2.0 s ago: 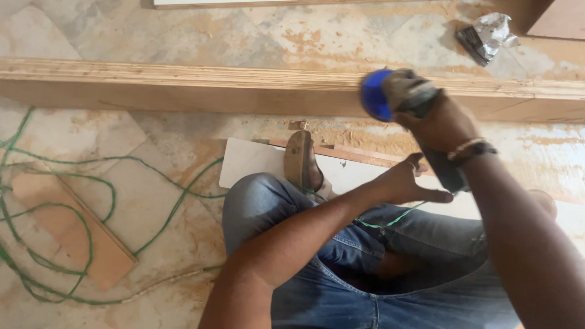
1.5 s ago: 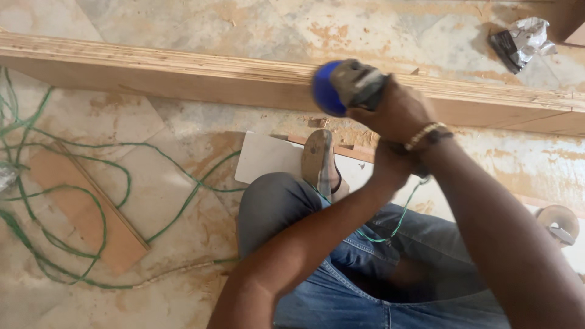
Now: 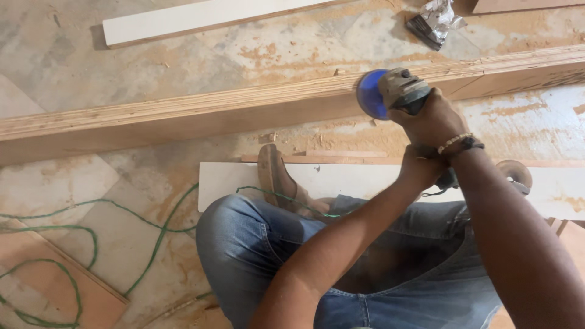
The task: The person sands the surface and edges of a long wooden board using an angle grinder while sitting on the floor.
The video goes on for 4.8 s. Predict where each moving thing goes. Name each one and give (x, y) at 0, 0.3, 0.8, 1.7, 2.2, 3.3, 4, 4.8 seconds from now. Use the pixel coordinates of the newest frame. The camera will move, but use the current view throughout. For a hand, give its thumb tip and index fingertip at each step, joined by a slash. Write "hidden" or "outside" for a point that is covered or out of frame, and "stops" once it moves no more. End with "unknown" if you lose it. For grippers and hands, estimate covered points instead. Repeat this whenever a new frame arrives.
angle grinder with blue disc: (411, 101) (386, 93) (347, 86) (423, 94) (279, 99) (357, 102) (308, 101) (481, 88)
left hand: (449, 156)/(447, 155) (431, 144)/(428, 147) (398, 128)/(397, 122) (452, 153)/(449, 155) (333, 137)/(329, 129) (400, 151)/(394, 152) (359, 139)/(359, 136) (497, 146)/(493, 152)
right hand: (389, 116)/(407, 103) (372, 110)/(400, 93) (339, 100)/(347, 75) (413, 111)/(438, 98) (288, 122)/(309, 100) (339, 120)/(346, 106) (300, 124)/(322, 102) (464, 98)/(485, 93)

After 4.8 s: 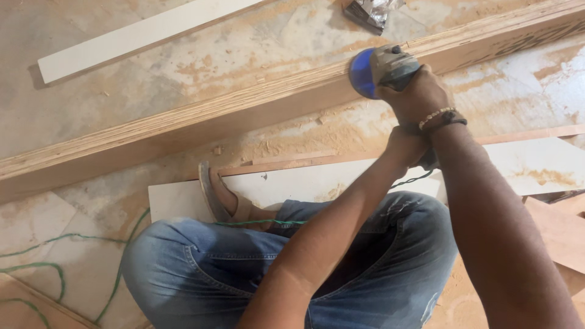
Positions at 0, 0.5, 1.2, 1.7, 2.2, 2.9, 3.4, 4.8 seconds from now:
angle grinder with blue disc: (401, 77) (327, 75) (350, 84) (366, 81) (366, 87) (404, 82) (456, 80) (469, 146)
long layered plywood board: (245, 111) (245, 111) (245, 111) (245, 111) (245, 111) (245, 111) (245, 111) (258, 109)
left hand: (433, 134)/(432, 140) (372, 127)/(372, 119) (400, 143)/(395, 129) (412, 153)/(403, 141) (405, 143)/(401, 146) (439, 143)/(434, 146) (467, 155)/(453, 154) (338, 82)/(338, 68)
right hand: (377, 93)/(404, 82) (325, 91)/(346, 68) (343, 108)/(366, 84) (352, 97)/(368, 83) (351, 103)/(365, 90) (385, 100)/(420, 85) (438, 84)/(448, 81) (504, 104)/(475, 105)

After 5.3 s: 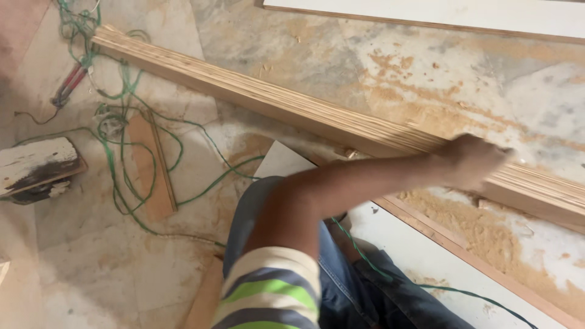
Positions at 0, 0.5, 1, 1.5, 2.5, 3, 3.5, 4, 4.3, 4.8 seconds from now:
angle grinder with blue disc: outside outside (574, 272) (458, 191) (406, 173) (535, 236) (417, 167) (516, 215) (421, 158) (491, 201)
long layered plywood board: (334, 123) (293, 106) stops
left hand: (483, 184)/(501, 154) (358, 132)/(366, 98) (368, 279)/(375, 234) (363, 287)/(375, 249) (359, 278)/(371, 243) (361, 288)/(374, 251) (440, 286)/(460, 260) (526, 324)/(539, 306) (467, 256)/(479, 228) (510, 313)/(523, 293)

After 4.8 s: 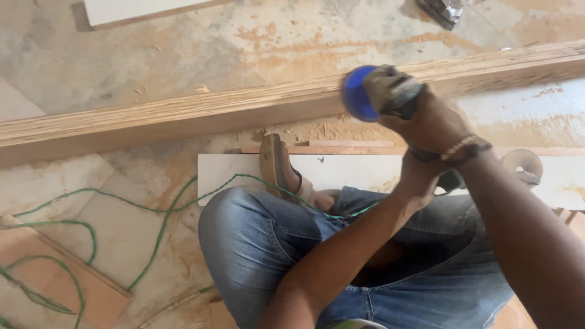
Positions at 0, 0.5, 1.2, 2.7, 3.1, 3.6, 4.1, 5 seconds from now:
angle grinder with blue disc: (404, 100) (385, 98) (382, 99) (365, 97) (395, 100) (385, 98) (376, 97) (358, 99)
left hand: (458, 159)/(452, 144) (443, 156)/(437, 139) (442, 157)/(435, 138) (430, 148)/(420, 128) (447, 158)/(439, 140) (442, 157)/(436, 140) (439, 150)/(430, 133) (425, 146)/(415, 127)
right hand: (382, 124)/(406, 102) (367, 122)/(399, 95) (367, 124)/(401, 99) (352, 122)/(375, 98) (375, 121)/(392, 103) (368, 121)/(387, 99) (363, 122)/(391, 96) (352, 125)/(383, 95)

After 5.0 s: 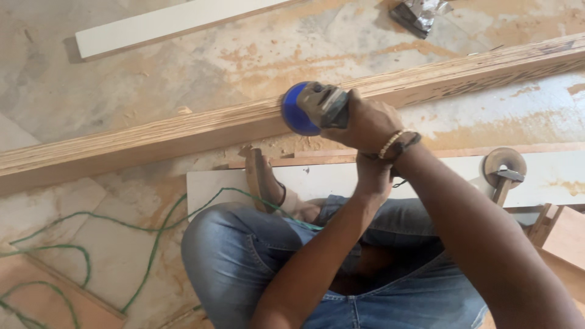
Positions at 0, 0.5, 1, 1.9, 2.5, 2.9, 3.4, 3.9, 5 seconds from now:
angle grinder with blue disc: (334, 110) (441, 98) (358, 104) (309, 113) (439, 106) (400, 106) (458, 104) (449, 104) (479, 99)
left hand: (402, 150)/(393, 131) (484, 158)/(479, 145) (408, 154)/(403, 141) (362, 152)/(362, 143) (478, 159)/(474, 151) (452, 154)/(448, 146) (492, 157)/(487, 149) (487, 156)/(483, 149) (511, 154)/(505, 145)
right hand: (328, 135)/(357, 103) (420, 119)/(443, 103) (343, 130)/(371, 107) (304, 140)/(325, 113) (419, 127)/(445, 109) (389, 129)/(423, 106) (438, 121)/(459, 110) (434, 122)/(453, 109) (457, 118)/(482, 109)

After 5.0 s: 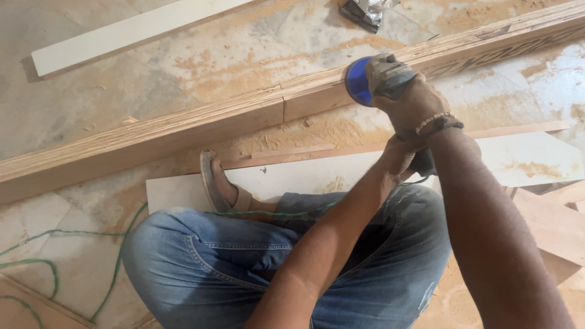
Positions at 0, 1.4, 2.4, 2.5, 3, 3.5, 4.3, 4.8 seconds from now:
angle grinder with blue disc: (396, 83) (397, 79) (302, 96) (322, 92) (424, 80) (330, 88) (377, 90) (447, 105)
left hand: (431, 136)/(434, 127) (431, 132)/(432, 126) (350, 135)/(358, 134) (368, 133)/(375, 134) (450, 135)/(451, 132) (373, 136)/(376, 132) (411, 146)/(414, 144) (358, 144)/(333, 104)
right hand: (372, 104)/(401, 93) (379, 97)/(413, 83) (300, 119)/(321, 99) (316, 114)/(331, 95) (399, 97)/(429, 86) (320, 109)/(338, 98) (368, 108)/(356, 92) (459, 93)/(443, 92)

